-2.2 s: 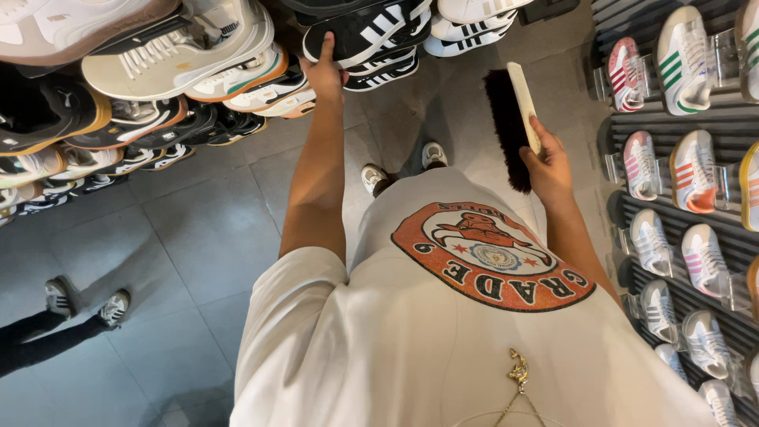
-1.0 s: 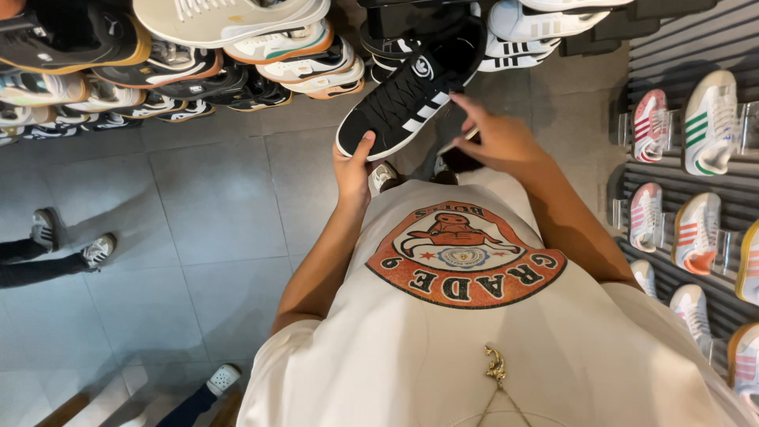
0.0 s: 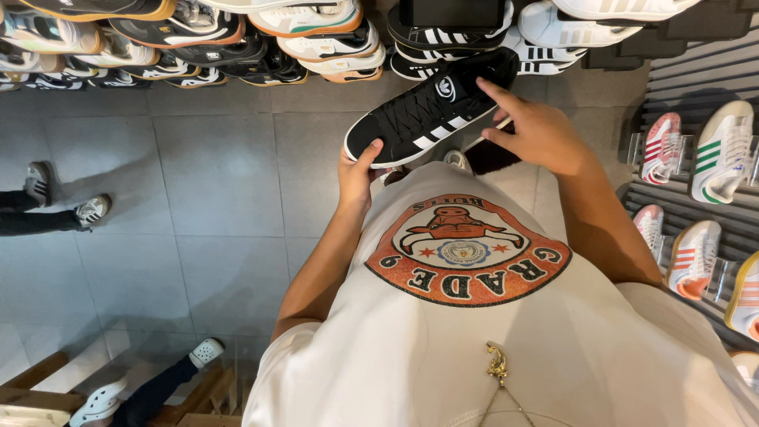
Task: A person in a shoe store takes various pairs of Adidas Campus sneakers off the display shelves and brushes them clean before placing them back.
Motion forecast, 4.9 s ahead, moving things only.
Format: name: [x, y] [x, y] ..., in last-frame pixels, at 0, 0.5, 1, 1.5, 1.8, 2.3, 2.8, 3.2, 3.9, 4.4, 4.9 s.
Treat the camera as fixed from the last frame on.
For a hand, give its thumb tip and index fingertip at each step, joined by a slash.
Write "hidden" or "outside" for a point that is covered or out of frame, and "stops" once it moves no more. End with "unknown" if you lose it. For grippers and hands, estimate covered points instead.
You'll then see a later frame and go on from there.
wooden brush with dark bristles: [493, 148] [534, 156] [546, 155] [529, 151] [513, 150] [488, 78] [537, 60] [398, 171] [444, 116] [523, 85] [438, 127]
black Adidas sneaker with black laces and white sole: [429, 111] [426, 117] [422, 121] [421, 114] [423, 106] [402, 96] [415, 87] [412, 87] [411, 125] [428, 123] [422, 133]
left hand: [382, 138]/[369, 137] [381, 146]/[365, 131] [379, 148]/[360, 133] [373, 140]/[356, 129] [371, 131]/[356, 128] [367, 123]/[361, 133] [358, 129]/[374, 147] [358, 122]/[378, 146] [393, 148]/[366, 133] [401, 169]/[373, 128] [403, 162]/[377, 132]
right hand: [486, 137]/[478, 86] [509, 135]/[495, 72] [505, 127]/[486, 105] [503, 134]/[490, 95] [506, 135]/[497, 84] [524, 151]/[527, 98] [528, 130]/[537, 95] [458, 177]/[435, 160] [498, 163]/[485, 131] [541, 134]/[536, 92] [494, 162]/[473, 129]

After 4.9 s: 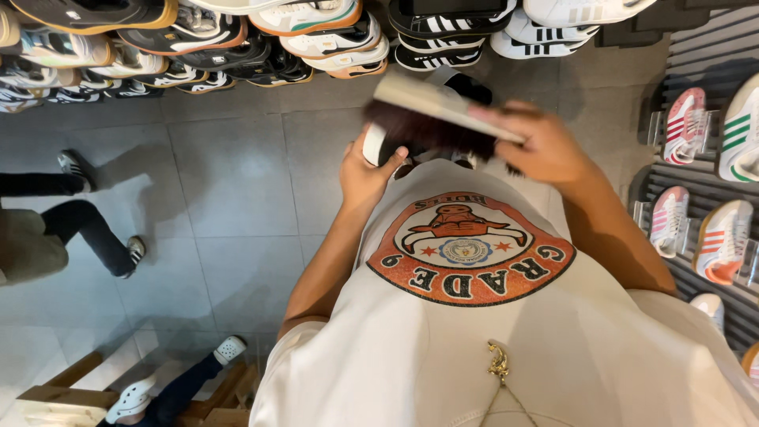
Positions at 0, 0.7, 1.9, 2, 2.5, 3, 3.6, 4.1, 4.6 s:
wooden brush with dark bristles: [439, 116] [532, 76] [475, 76] [463, 79] [426, 158] [431, 120] [469, 68] [491, 88] [488, 63]
black Adidas sneaker with black laces and white sole: [425, 123] [412, 113] [383, 91] [384, 93] [389, 86] [389, 120] [393, 133] [393, 134] [397, 138]
left hand: [406, 154]/[379, 126] [372, 149]/[351, 118] [338, 134]/[356, 144] [343, 135]/[361, 148] [349, 127]/[364, 141] [383, 128]/[354, 118] [395, 132]/[367, 111] [394, 171]/[392, 147] [383, 176]/[403, 168]
right hand: [498, 148]/[474, 116] [554, 103]/[544, 68] [509, 129]/[514, 91] [498, 132]/[502, 96] [468, 167]/[448, 140] [485, 151]/[468, 128] [509, 127]/[490, 107] [518, 122]/[509, 92] [508, 104]/[490, 75]

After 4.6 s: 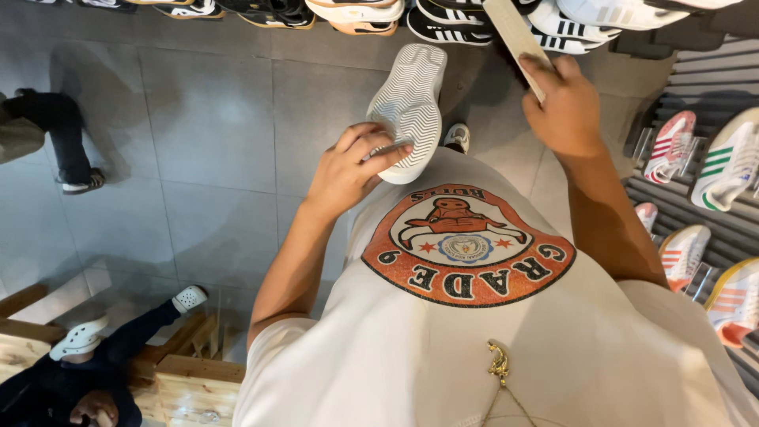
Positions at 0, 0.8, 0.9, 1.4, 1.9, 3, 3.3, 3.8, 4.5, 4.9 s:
wooden brush with dark bristles: [515, 45] [559, 6] outside outside outside [514, 234] [532, 230] [528, 220] [526, 216] [526, 225]
black Adidas sneaker with black laces and white sole: [407, 111] [389, 124] [386, 132] [381, 143] [388, 132] outside outside outside outside outside
left hand: [385, 150]/[409, 146] [389, 157]/[386, 127] [385, 159]/[379, 128] [380, 167]/[367, 139] [384, 150]/[373, 120] outside outside outside outside outside
right hand: [525, 94]/[514, 58] [548, 48]/[557, 8] [540, 32]/outside [471, 30]/outside [485, 44]/outside [522, 241]/[532, 230] [537, 240]/[548, 228] [536, 230]/[544, 217] [534, 226]/[541, 214] [533, 235]/[542, 224]

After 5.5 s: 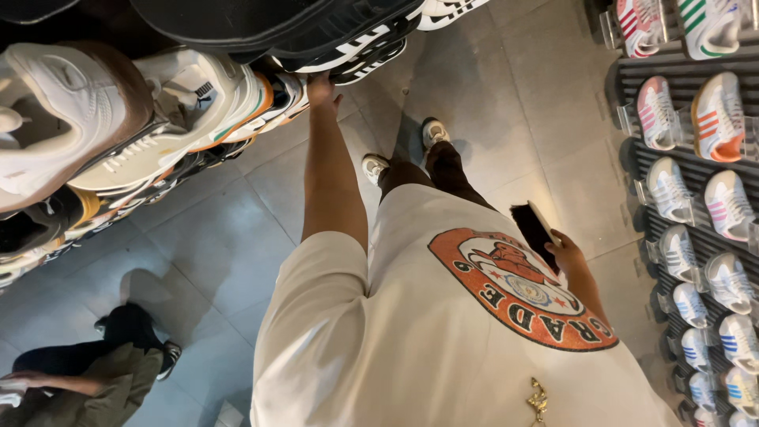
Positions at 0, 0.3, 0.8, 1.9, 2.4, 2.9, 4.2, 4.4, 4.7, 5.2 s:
wooden brush with dark bristles: [536, 235] [525, 239] [513, 260] [538, 147] [464, 244] [462, 232] [435, 269] [424, 255] [459, 222] [517, 193]
black Adidas sneaker with thick white laces and gum sole: hidden hidden hidden [403, 140] [432, 207] [445, 236] [395, 251] [391, 252] [400, 264] [411, 265]
left hand: [331, 71]/[319, 66] [324, 69]/[314, 67] [323, 74]/[319, 70] [388, 165]/[379, 168] [440, 255]/[417, 242] [453, 278]/[424, 271] [400, 285]/[365, 263] [399, 287]/[368, 266] [404, 295]/[364, 263] [405, 310]/[360, 276]
right hand: [546, 244]/[550, 229] [535, 244]/[538, 229] [522, 263]/[525, 248] [562, 175]/[569, 150] [522, 236]/[504, 226] [533, 236]/[519, 234] [497, 284]/[482, 277] [490, 268]/[475, 261] [505, 245]/[492, 234] [541, 211]/[534, 192]

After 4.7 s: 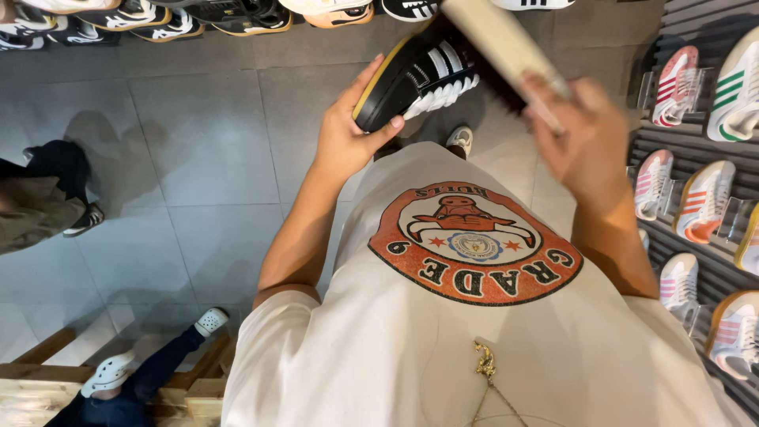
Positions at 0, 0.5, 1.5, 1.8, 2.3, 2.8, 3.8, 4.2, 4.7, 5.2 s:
wooden brush with dark bristles: [500, 53] [574, 45] [581, 38] [475, 53] [496, 35] [436, 64] [532, 55] [528, 49] [493, 46] [418, 114]
black Adidas sneaker with thick white laces and gum sole: [417, 78] [434, 64] [441, 74] [424, 65] [401, 52] [408, 55] [378, 39] [384, 39] [380, 37] [385, 30]
left hand: [403, 119]/[380, 60] [402, 120]/[374, 56] [346, 84]/[363, 81] [356, 82]/[367, 87] [332, 78]/[339, 83] [342, 98]/[332, 70] [256, 76]/[278, 52] [264, 76]/[293, 55] [307, 80]/[339, 90] [326, 82]/[357, 92]
right hand: [532, 109]/[530, 76] [584, 84]/[594, 44] [563, 80]/[597, 38] [492, 127]/[505, 91] [508, 113]/[504, 76] [482, 127]/[470, 91] [547, 80]/[564, 43] [545, 76]/[570, 33] [480, 118]/[501, 74] [476, 133]/[451, 126]

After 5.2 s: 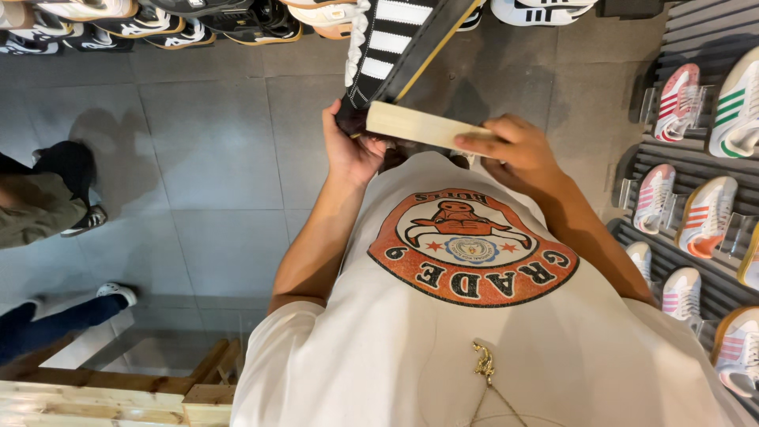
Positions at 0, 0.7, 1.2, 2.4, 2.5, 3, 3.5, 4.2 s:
wooden brush with dark bristles: [427, 130] [631, 64] [493, 133] [477, 154] [459, 141] [420, 132] [423, 124] [415, 112]
black Adidas sneaker with thick white laces and gum sole: [396, 50] [428, 117] [400, 113] [404, 88] [412, 66] outside outside outside
left hand: [339, 98]/[368, 107] [380, 147]/[366, 91] [390, 187]/[411, 137] [382, 87]/[369, 71] [380, 55]/[368, 60] [382, 2]/[385, 14] outside outside
right hand: [482, 149]/[459, 142] [635, 96]/[673, 35] [537, 154]/[516, 118] [482, 158]/[484, 135] [462, 156]/[466, 132] [426, 151]/[428, 135] [435, 145]/[432, 127] [429, 130]/[424, 111]

